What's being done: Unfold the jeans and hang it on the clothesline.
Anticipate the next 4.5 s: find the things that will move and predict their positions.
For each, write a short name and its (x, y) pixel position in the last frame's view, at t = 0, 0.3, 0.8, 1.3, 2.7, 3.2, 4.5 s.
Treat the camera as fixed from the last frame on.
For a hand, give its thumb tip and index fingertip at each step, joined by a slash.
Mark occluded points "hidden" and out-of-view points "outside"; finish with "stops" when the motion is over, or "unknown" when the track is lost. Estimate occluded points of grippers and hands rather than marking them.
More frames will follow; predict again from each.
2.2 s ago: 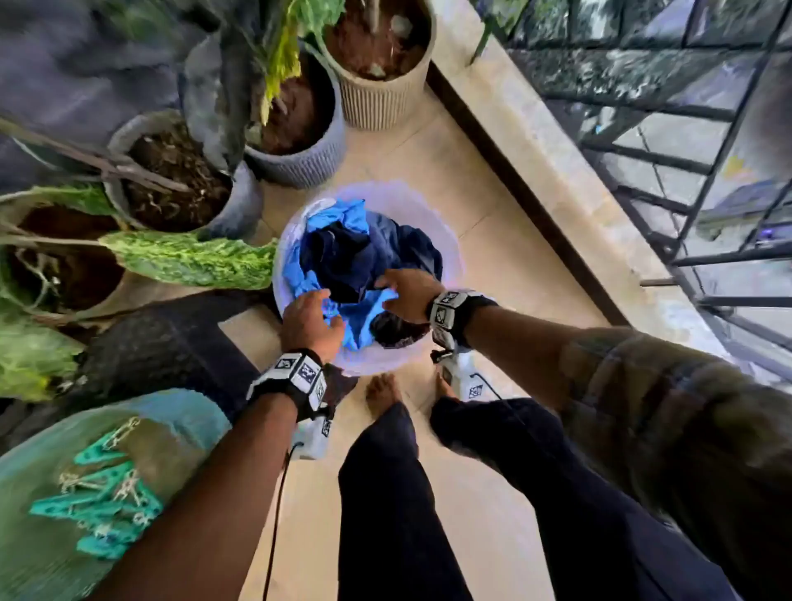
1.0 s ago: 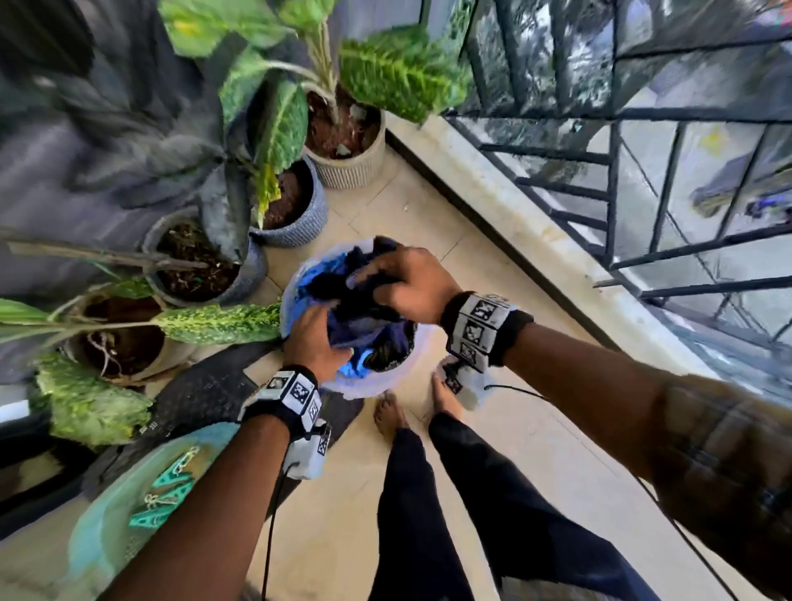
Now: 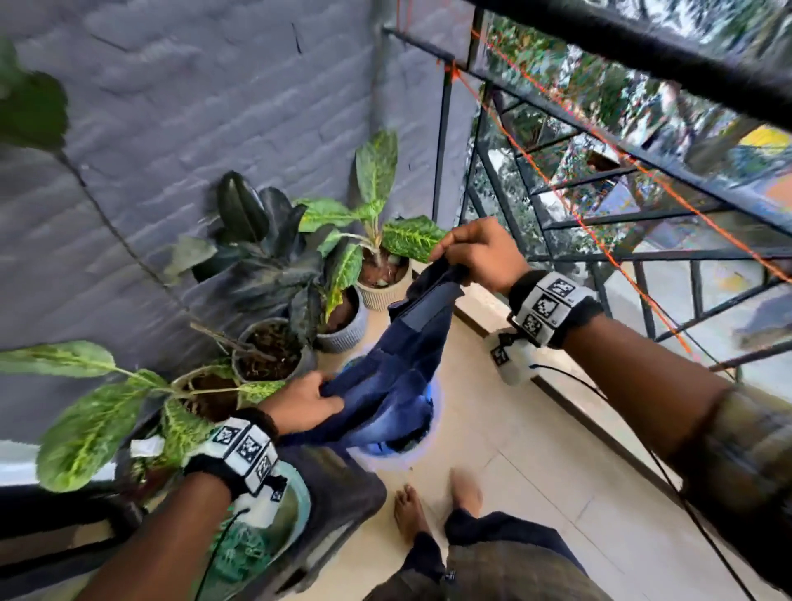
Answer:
dark blue jeans: (390, 369) (402, 379) (396, 384) (382, 263) (371, 341) (387, 388) (429, 337)
left hand: (344, 404)/(346, 395) (342, 442)/(341, 430) (333, 393)/(324, 384) (266, 202)/(246, 174) (353, 305)/(375, 307) (374, 380)/(373, 271) unknown
right hand: (451, 258)/(434, 262) (463, 262)/(450, 273) (502, 301)/(517, 305) (537, 108)/(519, 129) (360, 363)/(364, 320) (408, 344)/(391, 334) (465, 434)/(446, 391)

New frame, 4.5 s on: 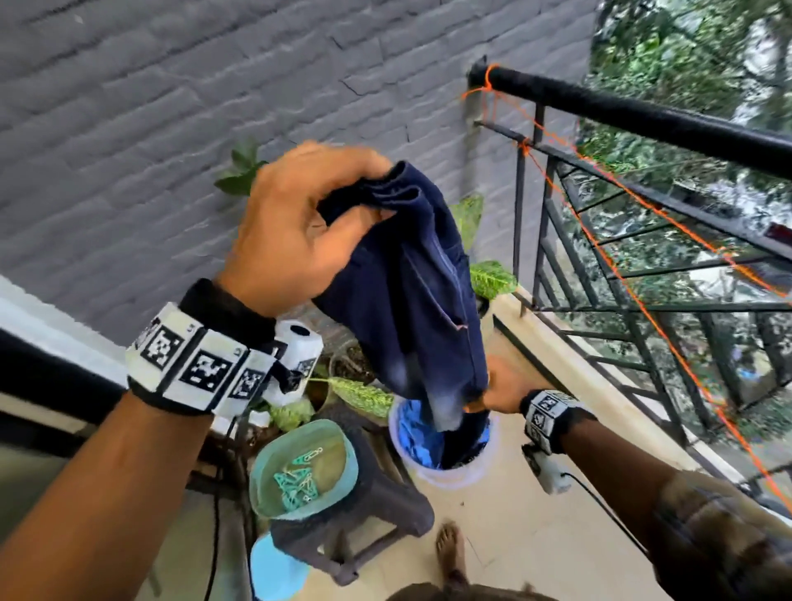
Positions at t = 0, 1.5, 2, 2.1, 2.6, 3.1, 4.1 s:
dark blue jeans: (408, 291) (422, 457) (418, 401) (421, 372) (538, 226) outside outside
left hand: (386, 202)/(386, 170) (449, 390)/(463, 375) (393, 419)/(379, 373) (415, 445)/(394, 388) (529, 390)/(491, 343) (637, 344)/(638, 322) outside
right hand: (467, 412)/(461, 378) (444, 432)/(455, 436) (445, 366)/(459, 375) (451, 334)/(470, 350) (552, 124)/(588, 167) unknown

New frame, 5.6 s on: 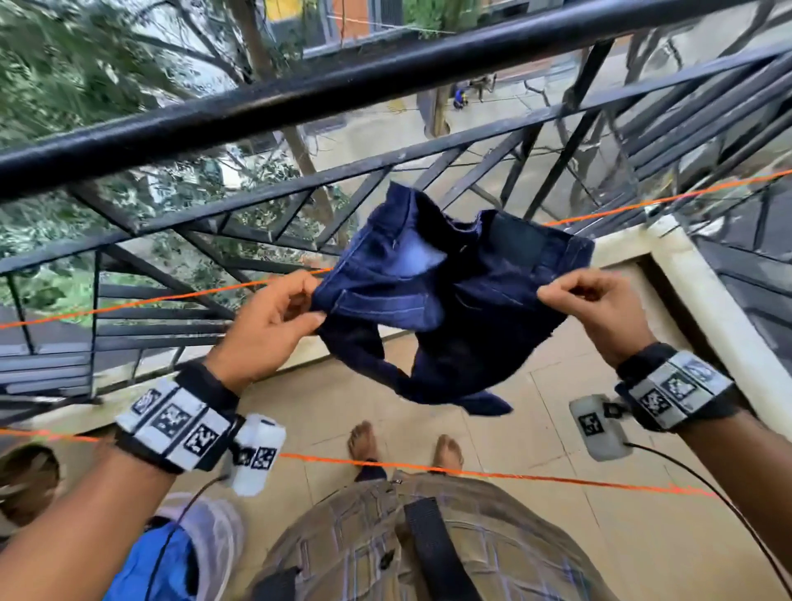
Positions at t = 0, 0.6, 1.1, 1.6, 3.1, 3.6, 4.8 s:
dark blue jeans: (445, 297) (466, 294) (429, 226) (406, 274) (421, 295) (434, 248) (423, 289)
left hand: (326, 324)/(322, 314) (308, 304)/(290, 305) (312, 196)/(295, 217) (320, 267)/(298, 277) (303, 319)/(311, 314) (271, 239)/(270, 250) (325, 311)/(320, 312)
right hand: (535, 294)/(542, 297) (638, 229)/(640, 174) (532, 125)/(531, 117) (509, 227)/(511, 227) (526, 277)/(526, 288) (569, 142)/(576, 152) (398, 309)/(408, 311)

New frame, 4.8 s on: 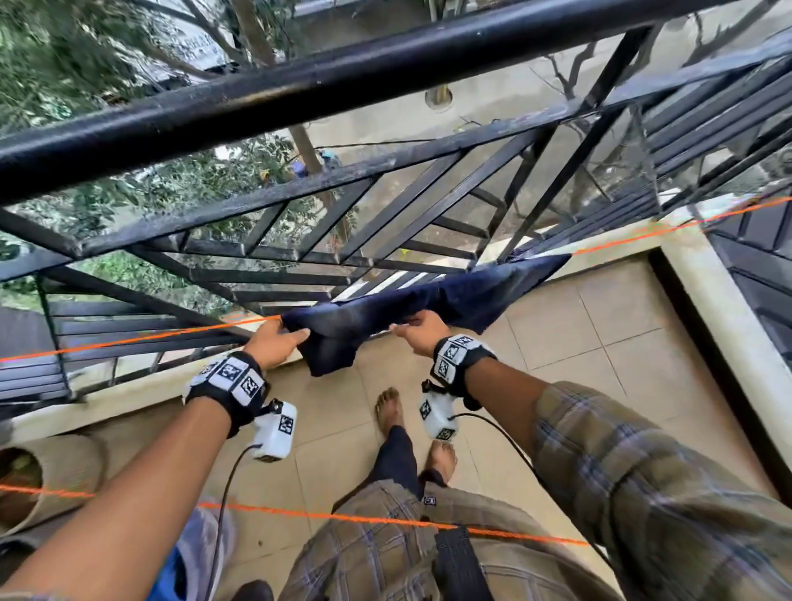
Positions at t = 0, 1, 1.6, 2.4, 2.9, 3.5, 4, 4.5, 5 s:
dark blue jeans: (415, 304) (381, 307) (414, 283) (417, 311) (487, 278) (442, 289) (448, 299) (476, 298) (465, 280)
left hand: (304, 336)/(300, 334) (300, 298)/(298, 291) (320, 289)/(315, 284) (473, 320)/(447, 338) (478, 252)/(486, 243) (470, 315)/(466, 310) (480, 304)/(477, 306) (474, 270)/(458, 249) (469, 290)/(475, 278)
right hand: (387, 329)/(398, 328) (417, 256)/(398, 244) (539, 298)/(533, 288) (561, 296)/(565, 299) (585, 237)/(588, 218) (593, 273)/(599, 265) (560, 275)/(565, 279) (580, 263)/(595, 277) (565, 265)/(564, 249)

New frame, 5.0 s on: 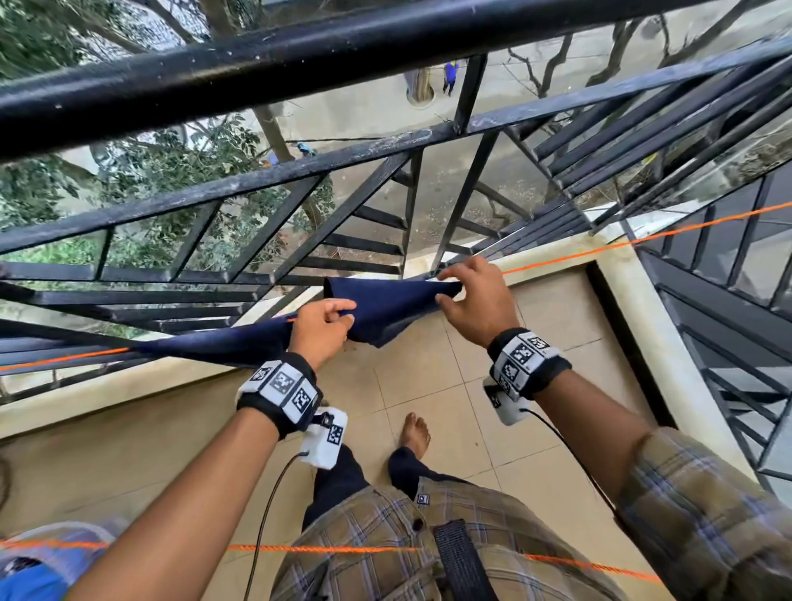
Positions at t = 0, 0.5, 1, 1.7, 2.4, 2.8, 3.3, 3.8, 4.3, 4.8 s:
dark blue jeans: (340, 310) (329, 332) (313, 355) (240, 351) (134, 392) outside outside outside outside outside
left hand: (347, 319)/(354, 307) (276, 337)/(270, 316) (251, 360)/(255, 336) (152, 378)/(167, 355) (21, 395)/(51, 389) outside outside outside outside outside
right hand: (440, 297)/(441, 279) (418, 321)/(423, 315) (356, 341)/(353, 319) (279, 352)/(283, 336) (157, 374)/(156, 369) outside outside outside outside outside

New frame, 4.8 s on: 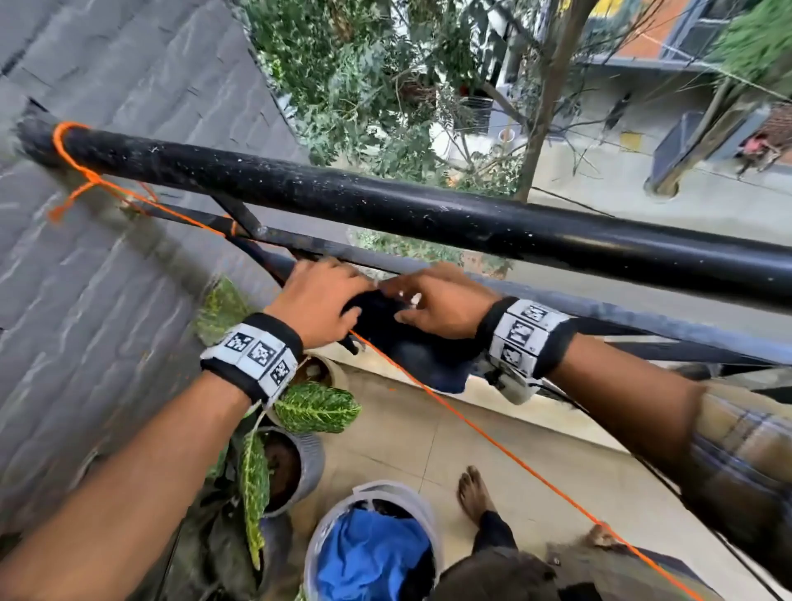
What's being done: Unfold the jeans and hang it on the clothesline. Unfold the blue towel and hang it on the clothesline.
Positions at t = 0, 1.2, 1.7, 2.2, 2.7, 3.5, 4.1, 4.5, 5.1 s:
dark blue jeans: (390, 332) (384, 349) (397, 469) stops
blue towel: (369, 555) (369, 555) (369, 555) (369, 555) (369, 555) (368, 575) outside outside outside
left hand: (356, 313)/(369, 290) (362, 364)/(369, 344) outside outside outside outside outside outside outside
right hand: (400, 314)/(387, 290) (503, 356)/(512, 350) (348, 577)/(360, 538) outside outside outside outside outside outside

